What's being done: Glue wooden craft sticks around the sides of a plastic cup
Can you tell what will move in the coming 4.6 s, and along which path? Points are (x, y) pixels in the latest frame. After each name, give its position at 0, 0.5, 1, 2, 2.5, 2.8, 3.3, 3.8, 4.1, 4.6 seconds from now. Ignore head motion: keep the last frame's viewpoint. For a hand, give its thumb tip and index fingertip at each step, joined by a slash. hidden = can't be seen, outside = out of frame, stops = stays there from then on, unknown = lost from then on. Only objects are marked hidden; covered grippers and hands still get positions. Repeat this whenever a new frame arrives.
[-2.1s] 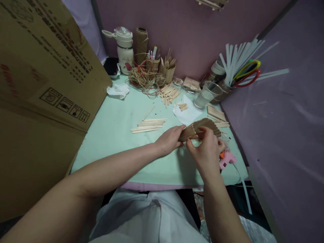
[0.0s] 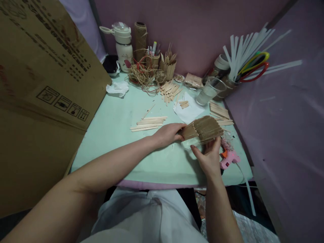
wooden craft stick: hidden hidden hidden hidden hidden hidden (177, 158) (189, 144) (185, 140) (174, 139)
left hand: (183, 138)/(189, 128) (182, 137)/(190, 129) (182, 138)/(191, 128) (152, 109)/(154, 108) (145, 126)/(146, 127) (146, 125)/(145, 127) (181, 164)/(176, 159) (187, 136)/(183, 134) (183, 132)/(179, 131) (178, 132)/(178, 133)
right hand: (191, 145)/(212, 128) (191, 145)/(211, 129) (190, 145)/(209, 132) (187, 143)/(215, 134) (192, 145)/(224, 136) (192, 144)/(221, 136) (181, 165)/(179, 158) (196, 160)/(197, 155) (202, 160)/(206, 153) (220, 150)/(221, 145)

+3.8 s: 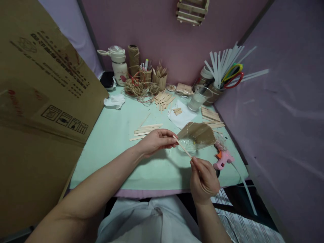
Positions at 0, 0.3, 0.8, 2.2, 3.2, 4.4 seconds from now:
wooden craft stick: (183, 148) (179, 144) (169, 144) (163, 139) (167, 137) (157, 147)
pink hot glue gun: (224, 157) (224, 157) (224, 157) (224, 157) (245, 152) (180, 158)
left hand: (180, 141)/(177, 139) (176, 137)/(173, 136) (172, 138)/(172, 139) (172, 138)/(174, 139) (167, 132)/(166, 134) (149, 146)/(149, 144)
right hand: (192, 163)/(191, 158) (197, 162)/(200, 156) (211, 151)/(212, 147) (211, 152)/(212, 145) (247, 154)/(234, 156) (176, 165)/(175, 163)

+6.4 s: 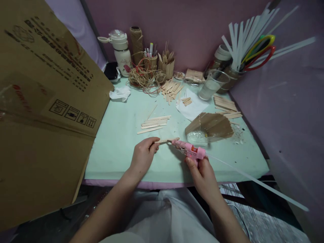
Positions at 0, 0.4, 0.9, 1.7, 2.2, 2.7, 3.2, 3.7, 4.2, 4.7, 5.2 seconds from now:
wooden craft stick: (168, 140) (167, 140) (167, 140) (167, 140) (171, 140) (174, 140) (176, 146) (178, 151) (183, 143) (193, 131) (201, 130)
pink hot glue gun: (191, 151) (194, 150) (195, 150) (220, 154) (258, 150) (241, 144) (249, 145) stops
left hand: (157, 143)/(160, 140) (157, 142)/(160, 140) (157, 143)/(160, 140) (157, 142)/(159, 140) (162, 140)/(164, 139) (166, 140)/(167, 138) (166, 145)/(167, 143) (170, 149)/(172, 145) (177, 140)/(177, 139) (190, 129)/(192, 130) (195, 129)/(196, 128)
right hand: (188, 158)/(188, 155) (191, 156)/(191, 154) (192, 156)/(191, 154) (213, 161)/(208, 155) (248, 150)/(249, 148) (241, 151)/(247, 154) (220, 159)/(220, 153) (191, 155)/(188, 155) (192, 156)/(195, 146) (208, 147)/(210, 141) (209, 140)/(209, 136)

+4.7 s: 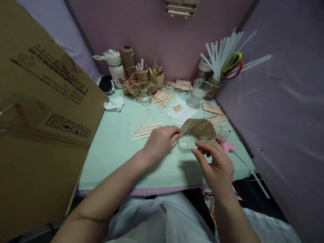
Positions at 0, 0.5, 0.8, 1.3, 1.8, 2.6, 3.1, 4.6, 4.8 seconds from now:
wooden craft stick: (181, 136) (188, 135) (188, 135) (186, 134) (181, 141) (186, 143) stops
left hand: (179, 135)/(181, 135) (183, 134)/(185, 133) (184, 132)/(185, 133) (184, 134)/(185, 134) (180, 129)/(191, 126) (185, 136)/(187, 141) (188, 137)/(186, 140) (186, 138)/(187, 140) (185, 138)/(187, 140)
right hand: (194, 150)/(195, 145) (194, 144)/(194, 140) (194, 142)/(192, 139) (187, 134)/(188, 134) (187, 137)/(190, 141) (192, 141)/(196, 144) (191, 138)/(194, 142) stops

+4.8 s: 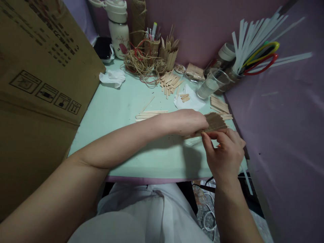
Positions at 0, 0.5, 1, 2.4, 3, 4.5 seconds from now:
left hand: (194, 132)/(195, 134) (192, 132)/(195, 135) (192, 132)/(193, 135) (190, 131)/(190, 136) (196, 127)/(208, 124) (186, 141)/(193, 126)
right hand: (203, 132)/(205, 137) (202, 136)/(206, 132) (203, 135)/(205, 137) (189, 137)/(201, 129) (189, 142)/(228, 129) (192, 141)/(208, 127)

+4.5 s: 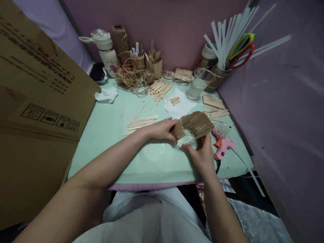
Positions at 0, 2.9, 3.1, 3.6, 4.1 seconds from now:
clear plastic cup lined with craft sticks: (192, 130) hidden (188, 132) (185, 132) (185, 133)
right hand: (183, 143)/(199, 127) (196, 151)/(209, 136) (220, 151)/(218, 142) (186, 131)/(178, 135) (182, 133)/(175, 137)

